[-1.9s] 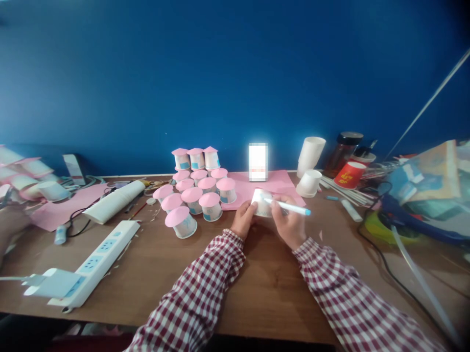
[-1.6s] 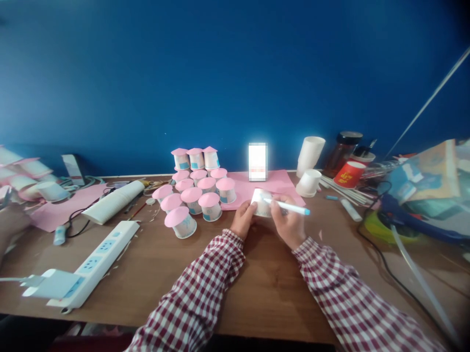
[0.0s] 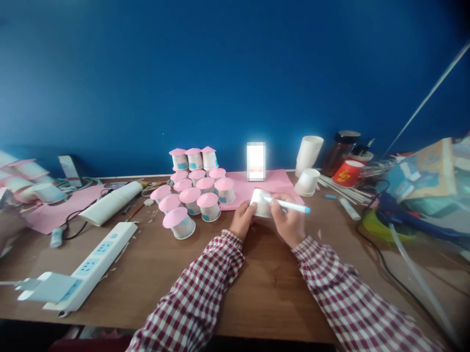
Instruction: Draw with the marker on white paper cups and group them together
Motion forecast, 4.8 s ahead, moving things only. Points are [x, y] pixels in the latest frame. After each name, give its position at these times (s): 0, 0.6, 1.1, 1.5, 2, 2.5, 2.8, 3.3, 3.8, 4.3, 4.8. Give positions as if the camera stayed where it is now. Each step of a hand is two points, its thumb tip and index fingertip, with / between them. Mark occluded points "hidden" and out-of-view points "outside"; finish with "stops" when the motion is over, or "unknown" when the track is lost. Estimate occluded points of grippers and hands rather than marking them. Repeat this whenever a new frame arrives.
white marker with blue end: [288, 204] [289, 204] [289, 204] [288, 204] [289, 204] [288, 204] [288, 204] [287, 205] [287, 207] [282, 211] [278, 215]
right hand: [273, 201]/[273, 200] [275, 200]/[274, 200] [275, 200]/[273, 200] [275, 200]/[273, 199] [275, 200]/[273, 200] [274, 201]/[273, 200] [274, 201]/[273, 200] [273, 202]/[272, 201] [273, 203]/[273, 200] [269, 206]/[268, 203] [267, 209]/[265, 206]

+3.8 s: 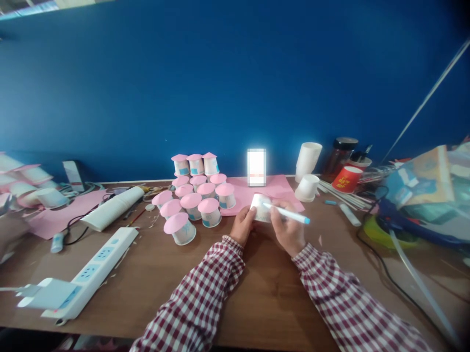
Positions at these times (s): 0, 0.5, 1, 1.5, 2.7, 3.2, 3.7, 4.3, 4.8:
white marker with blue end: [287, 213] [282, 217] [278, 221] [279, 220] [283, 215] stops
right hand: [273, 209]/[273, 206] [270, 212]/[268, 209] [268, 215]/[265, 212] [268, 214]/[265, 211] [271, 211]/[270, 208] stops

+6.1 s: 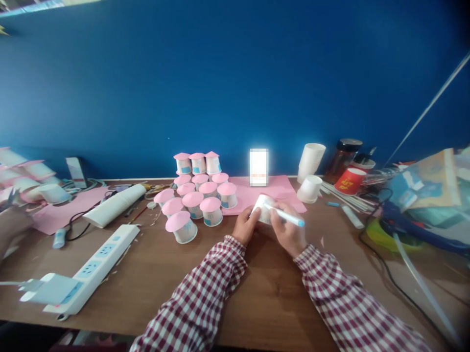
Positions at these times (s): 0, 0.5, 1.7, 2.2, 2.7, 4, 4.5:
white paper cup: [264, 209] [263, 209] [262, 207] [261, 207] [263, 207] [261, 207] [255, 203]
left hand: [259, 209]/[263, 209] [259, 208]/[263, 208] [257, 207]/[261, 206] [256, 205]/[260, 206] [257, 207]/[261, 207] [256, 206]/[260, 206] [247, 203]/[254, 200]
right hand: [273, 211]/[271, 209] [273, 211]/[272, 208] [273, 211]/[272, 209] [273, 211]/[272, 209] [274, 209]/[273, 207] [275, 210]/[274, 208] [276, 206]/[274, 197]

